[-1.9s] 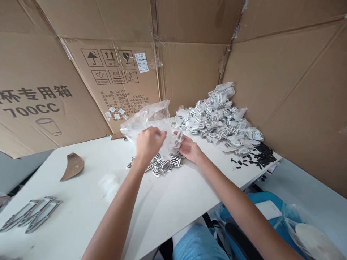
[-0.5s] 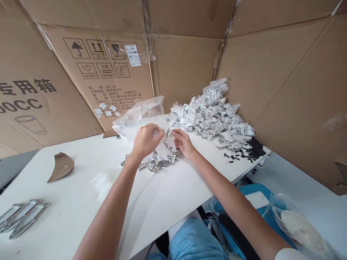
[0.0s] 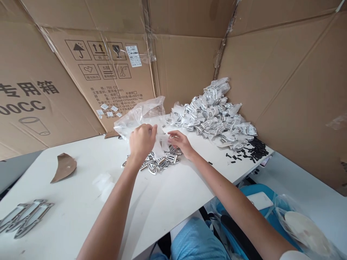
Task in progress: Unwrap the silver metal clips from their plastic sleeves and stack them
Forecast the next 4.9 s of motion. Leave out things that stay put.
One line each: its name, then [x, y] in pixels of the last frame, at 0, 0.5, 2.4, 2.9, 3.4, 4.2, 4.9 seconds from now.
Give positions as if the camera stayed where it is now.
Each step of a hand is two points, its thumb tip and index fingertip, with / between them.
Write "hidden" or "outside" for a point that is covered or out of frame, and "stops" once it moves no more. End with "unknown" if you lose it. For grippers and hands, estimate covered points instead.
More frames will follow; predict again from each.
clear plastic sleeve: [159, 143] [158, 130] [214, 201] hidden hidden hidden hidden
left hand: [155, 126]/[153, 137] [147, 121]/[148, 128] [168, 138]/[164, 141] [168, 140]/[164, 144] [165, 143]/[159, 149] [176, 153]/[172, 157] [160, 153]/[158, 156]
right hand: [168, 141]/[169, 135] [168, 141]/[170, 132] [214, 209]/[211, 196] unknown

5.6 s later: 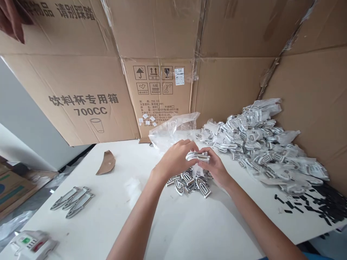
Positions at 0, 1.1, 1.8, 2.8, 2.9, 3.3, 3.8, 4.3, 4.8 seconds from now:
silver metal clip: [195, 156] [194, 159] [183, 151] [193, 158] [192, 161] hidden hidden hidden hidden
silver clip in plastic sleeve: [203, 157] [204, 157] [207, 157] [206, 158] [206, 160] [207, 159] [201, 160] [200, 161] [193, 156]
left hand: [198, 159]/[199, 156] [196, 165]/[193, 163] [181, 154]/[185, 152] [191, 154]/[192, 157] [192, 156]/[193, 159] [185, 145]/[184, 145] [195, 155]/[200, 158] [203, 163]/[197, 165] [189, 149]/[188, 154]
right hand: [199, 162]/[201, 153] [201, 164]/[205, 158] [206, 158]/[211, 159] [205, 158]/[212, 160] [206, 158]/[213, 160] [206, 158]/[213, 160] [202, 165]/[202, 158] [204, 161]/[205, 156] [199, 164]/[200, 160]

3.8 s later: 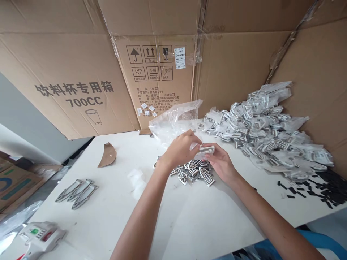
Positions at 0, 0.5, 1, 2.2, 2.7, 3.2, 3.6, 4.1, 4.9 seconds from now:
silver clip in plastic sleeve: [205, 149] [204, 150] [196, 146] [168, 149] hidden hidden hidden hidden hidden
silver clip in plastic sleeve: hidden hidden hidden hidden [230, 138] [222, 131] [204, 143] [199, 146] [188, 143]
left hand: [198, 144]/[203, 147] [206, 152]/[200, 154] [192, 138]/[191, 143] [165, 133]/[166, 136] [160, 130]/[169, 132] [173, 131]/[176, 132] [181, 137]/[189, 138] [199, 146]/[197, 149] [184, 137]/[187, 140]
right hand: [206, 154]/[205, 148] [208, 150]/[209, 145] [203, 153]/[203, 149] [215, 148]/[217, 147] [230, 141]/[227, 139] [225, 136]/[224, 136] [203, 147]/[201, 142] [201, 151]/[201, 142] [199, 154]/[197, 148]

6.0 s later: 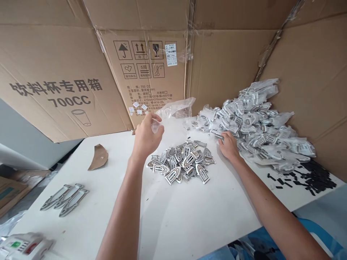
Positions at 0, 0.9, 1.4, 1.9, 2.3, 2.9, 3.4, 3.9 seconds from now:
silver clip in plastic sleeve: [217, 135] [214, 138] [213, 134] [197, 146] [194, 149] [194, 145] [184, 147] [184, 148]
left hand: [161, 128]/[161, 123] [164, 131]/[172, 131] [168, 129]/[171, 128] [192, 144]/[193, 143] [199, 154]/[194, 151] [188, 140]/[189, 146] [174, 137]/[179, 140] [181, 137]/[188, 139]
right hand: [219, 140]/[218, 136] [216, 144]/[215, 138] [215, 137]/[219, 133] [197, 150]/[199, 146] [200, 143]/[202, 148] [194, 150]/[196, 141] [191, 153]/[192, 144] [190, 153]/[191, 144]

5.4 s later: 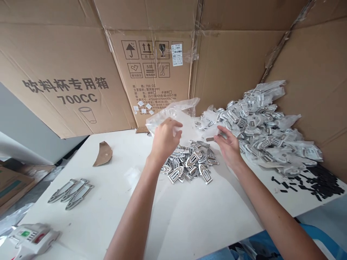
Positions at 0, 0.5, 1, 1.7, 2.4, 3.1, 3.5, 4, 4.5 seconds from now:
silver clip in plastic sleeve: [211, 136] [201, 139] [199, 143] [189, 139] [191, 143] [192, 145] [193, 145] [189, 147] [187, 132]
left hand: [179, 132]/[183, 128] [189, 131]/[193, 131] [193, 140]/[194, 143] [182, 134]/[182, 137] [184, 131]/[184, 135] [190, 133]/[187, 141] [190, 141]/[187, 142] [188, 135]/[183, 139] [178, 123]/[178, 124]
right hand: [214, 137]/[218, 127] [209, 138]/[206, 139] [206, 143]/[205, 143] [194, 152]/[199, 154] [194, 153]/[193, 147] [195, 151]/[195, 152] [197, 148]/[200, 152] [195, 151]/[195, 142] [195, 150]/[197, 138]

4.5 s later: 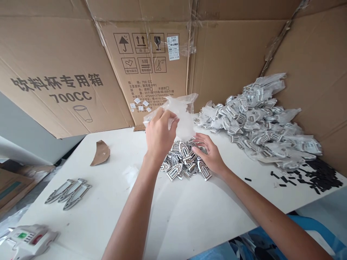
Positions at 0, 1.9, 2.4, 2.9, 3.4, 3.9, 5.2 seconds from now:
silver clip in plastic sleeve: hidden hidden hidden hidden [279, 141] [224, 131] [196, 139]
left hand: [175, 120]/[175, 121] [198, 139]/[195, 138] [194, 136]/[191, 137] [191, 136]/[187, 137] [191, 137]/[188, 140] [200, 141]/[201, 130] [194, 132]/[192, 133]
right hand: [194, 147]/[196, 135] [249, 225]/[240, 204] [299, 256]/[287, 247] unknown

